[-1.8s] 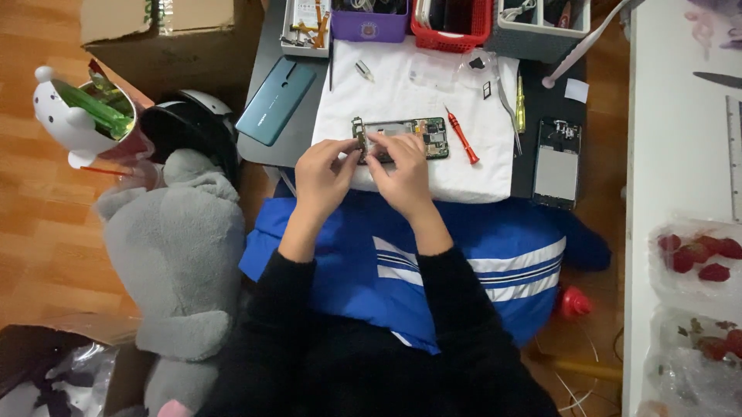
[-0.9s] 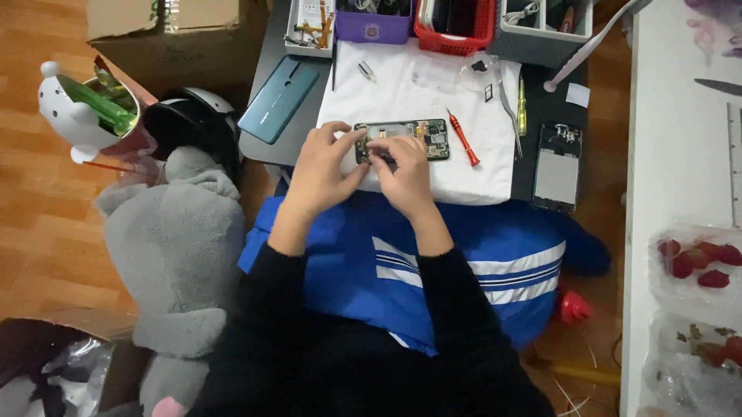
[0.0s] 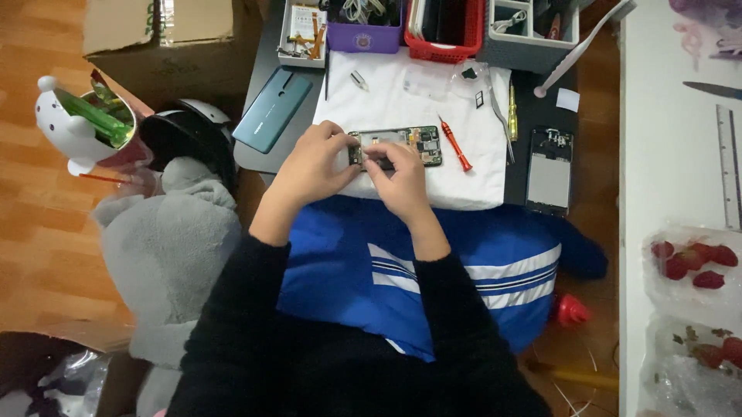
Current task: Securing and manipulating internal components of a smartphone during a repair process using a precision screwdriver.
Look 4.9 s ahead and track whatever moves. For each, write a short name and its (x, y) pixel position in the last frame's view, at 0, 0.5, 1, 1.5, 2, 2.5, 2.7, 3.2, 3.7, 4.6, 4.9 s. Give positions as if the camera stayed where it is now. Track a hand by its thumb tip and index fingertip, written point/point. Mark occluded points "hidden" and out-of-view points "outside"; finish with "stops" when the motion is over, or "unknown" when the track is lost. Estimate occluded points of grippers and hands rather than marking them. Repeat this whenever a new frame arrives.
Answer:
orange flex cable: hidden hidden (317, 38) (317, 38) (317, 38) (317, 38) (317, 38) (315, 37) (335, 66) (385, 150) (382, 148)
left hand: (357, 168)/(354, 145) (354, 160)/(354, 150) (359, 157)/(353, 151) (362, 158)/(351, 152) (364, 158)/(356, 148) (345, 149)/(345, 132) (310, 112)/(313, 100) (302, 55)/(304, 58) (319, 91)/(317, 83) (361, 151)/(367, 145) (365, 155)/(368, 148)
right hand: (366, 161)/(364, 152) (366, 166)/(361, 162) (367, 167)/(364, 160) (376, 165)/(376, 164) (373, 166)/(374, 162) (386, 162)/(385, 156) (393, 160)/(391, 159) (391, 157)/(389, 161) (388, 159)/(387, 162) (417, 199)/(427, 181) (417, 203)/(426, 183)

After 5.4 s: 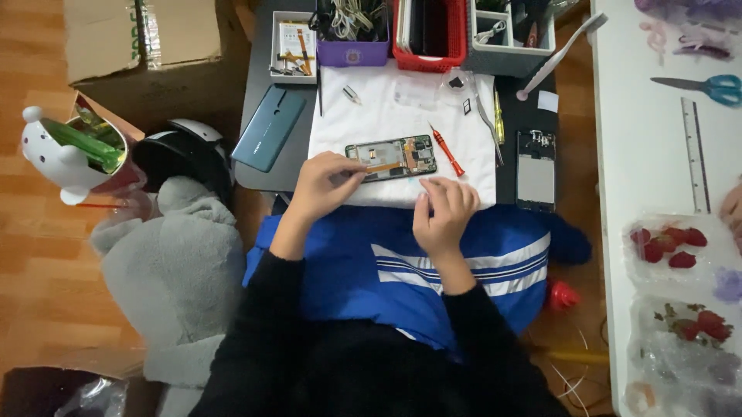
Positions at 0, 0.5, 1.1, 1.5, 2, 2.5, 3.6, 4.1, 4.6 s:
right hand: (423, 193)/(420, 183) (417, 167)/(408, 160) (417, 167)/(412, 157) (416, 168)/(413, 160) (415, 168)/(412, 162) (413, 170)/(407, 162) (399, 173)/(405, 167) (404, 171)/(408, 169) (402, 159)/(407, 166)

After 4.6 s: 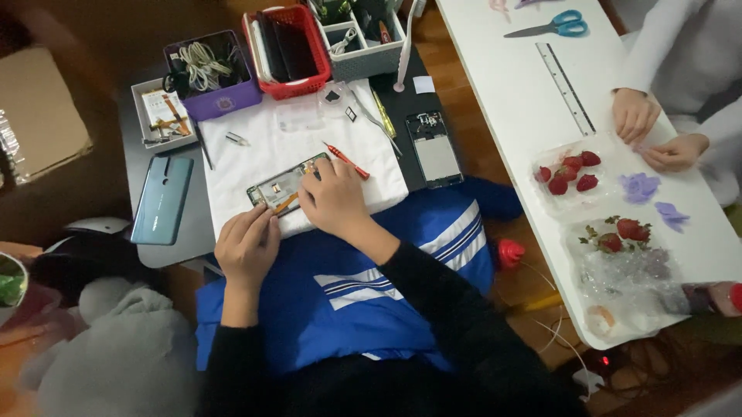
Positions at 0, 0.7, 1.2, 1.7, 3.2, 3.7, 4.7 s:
left hand: (273, 215)/(273, 212) (273, 216)/(272, 210) (273, 217)/(271, 210) (273, 217)/(269, 210) (268, 215)/(268, 216) (272, 216)/(268, 215) (262, 230)/(261, 224)
right hand: (303, 185)/(311, 189) (305, 194)/(312, 187) (308, 192)/(309, 182) (302, 193)/(310, 192) (321, 190)/(313, 185) (317, 192)/(313, 188) (316, 195)/(313, 190)

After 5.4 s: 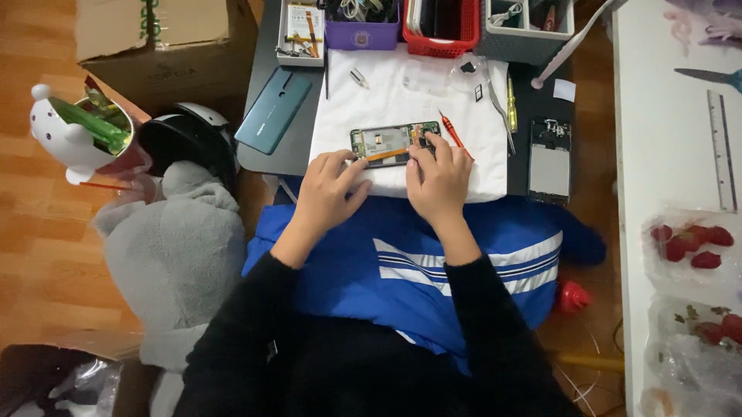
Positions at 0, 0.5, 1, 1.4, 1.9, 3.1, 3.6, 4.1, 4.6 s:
narrow orange flex cable: (312, 34) (312, 34) (312, 34) (312, 34) (312, 34) (312, 37) (334, 65) (368, 106) hidden
left hand: (368, 181)/(367, 160) (364, 179)/(364, 163) (364, 181)/(369, 161) (366, 183)/(366, 161) (365, 180)/(364, 160) (299, 8)/(302, 8) outside (346, 99)/(335, 89) (382, 150)/(385, 123)
right hand: (412, 160)/(412, 153) (412, 161)/(411, 153) (415, 159)/(413, 153) (421, 156)/(416, 141) (418, 158)/(414, 143) (412, 158)/(416, 140) (412, 161)/(416, 142) (423, 154)/(416, 142) (389, 145)/(387, 143)

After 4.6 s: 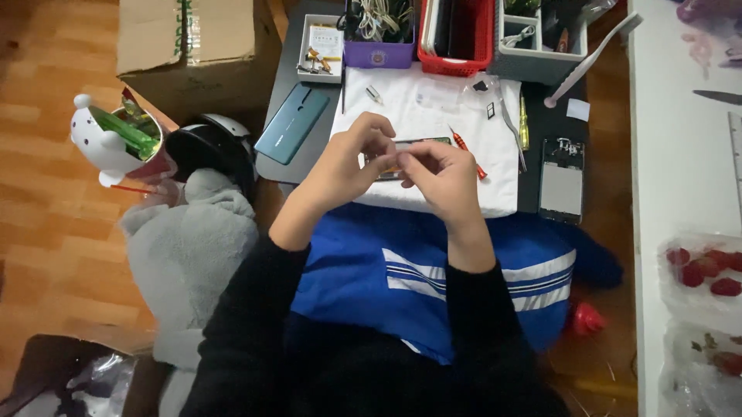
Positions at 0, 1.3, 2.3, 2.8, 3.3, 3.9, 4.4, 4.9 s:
narrow orange flex cable: hidden (396, 158) (395, 159) (396, 159) (419, 157) hidden hidden hidden
left hand: (393, 161)/(397, 135) (360, 162)/(366, 151) (367, 172)/(366, 163) (369, 175)/(368, 162) (417, 189)/(413, 159) stops
right hand: (400, 156)/(398, 154) (425, 154)/(422, 148) (442, 149)/(435, 143) (432, 161)/(420, 157) (439, 159)/(424, 153) (433, 165)/(421, 161) (442, 162)/(421, 157) (470, 152)/(478, 149)

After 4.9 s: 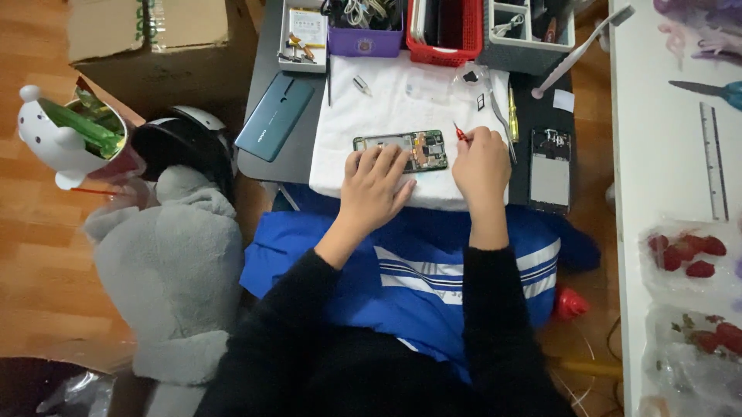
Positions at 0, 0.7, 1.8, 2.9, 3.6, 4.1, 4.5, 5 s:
red precision screwdriver: (463, 137) (480, 121) (458, 42) (449, 48) (439, 48) stops
left hand: (415, 181)/(407, 154) (415, 181)/(407, 154) (412, 97)/(409, 91) (405, 76)/(414, 70) stops
right hand: (462, 144)/(469, 141) (478, 136)/(499, 105) (447, 51)/(438, 67) (432, 67)/(429, 77) (416, 70)/(419, 73) (416, 70)/(419, 73) (428, 65)/(425, 72) (433, 65)/(430, 72)

